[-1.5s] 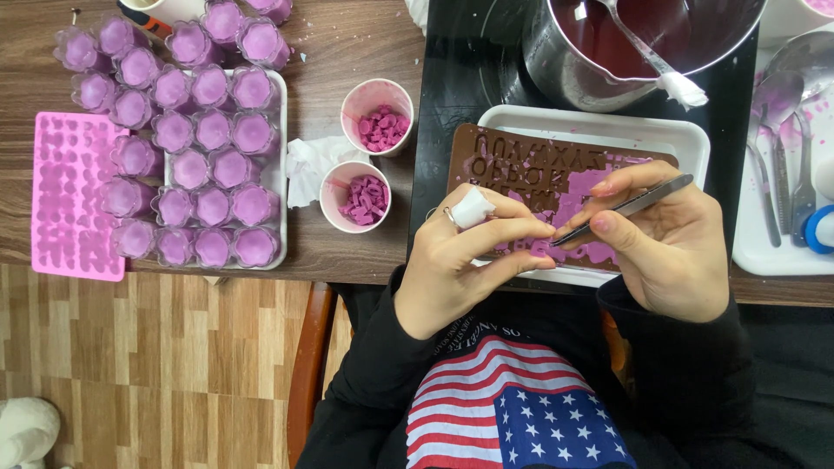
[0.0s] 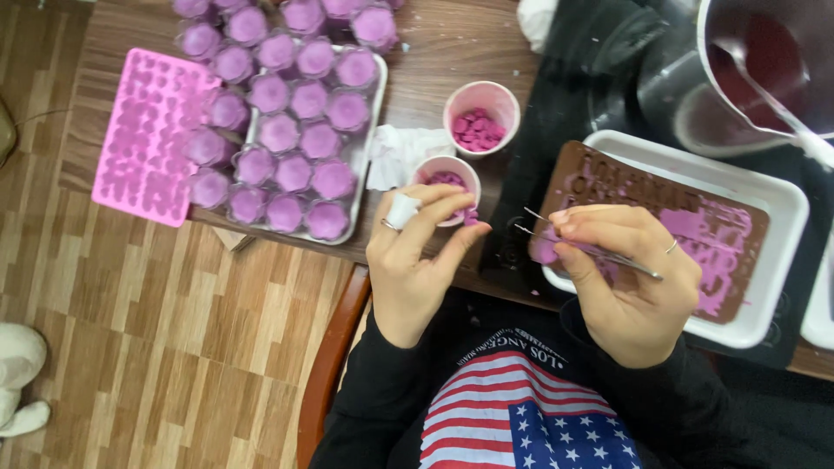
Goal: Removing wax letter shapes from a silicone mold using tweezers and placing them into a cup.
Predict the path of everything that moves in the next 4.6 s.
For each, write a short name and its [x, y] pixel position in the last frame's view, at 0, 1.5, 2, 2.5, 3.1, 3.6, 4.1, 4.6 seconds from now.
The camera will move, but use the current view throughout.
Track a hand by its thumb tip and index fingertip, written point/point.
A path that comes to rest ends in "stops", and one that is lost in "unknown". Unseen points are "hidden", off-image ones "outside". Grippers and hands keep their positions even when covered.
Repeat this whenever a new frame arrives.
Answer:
metal tweezers: [593, 249] [787, 244] [687, 237] [677, 240] [650, 272] [642, 276] [645, 281] [647, 288]
brown silicone alphabet mold: [652, 232] [643, 242] [608, 231] [624, 233] stops
left hand: [483, 229]/[465, 196] [551, 262]/[535, 202] [529, 257]/[502, 197] [547, 243]/[537, 227] [557, 244]/[527, 190] [565, 250]/[525, 194] stops
right hand: [554, 239]/[572, 227] [756, 233]/[776, 220] [663, 238]/[666, 220] [656, 244]/[658, 222] [596, 269]/[602, 235] [585, 274]/[593, 233] [585, 268]/[592, 237] [586, 267]/[591, 242]

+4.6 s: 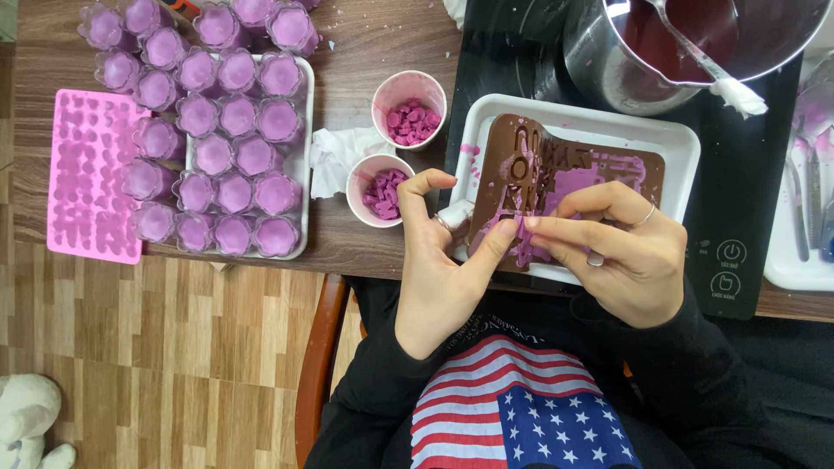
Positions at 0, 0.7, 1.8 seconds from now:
metal tweezers: [596, 257] [597, 253] [631, 231]
small purple wax letter: [525, 229] [528, 228] [568, 211]
left hand: [510, 228]/[459, 180] [514, 232]/[467, 187] [500, 222]/[476, 186]
right hand: [535, 242]/[533, 217] [538, 240]/[536, 215] [575, 213]/[573, 205]

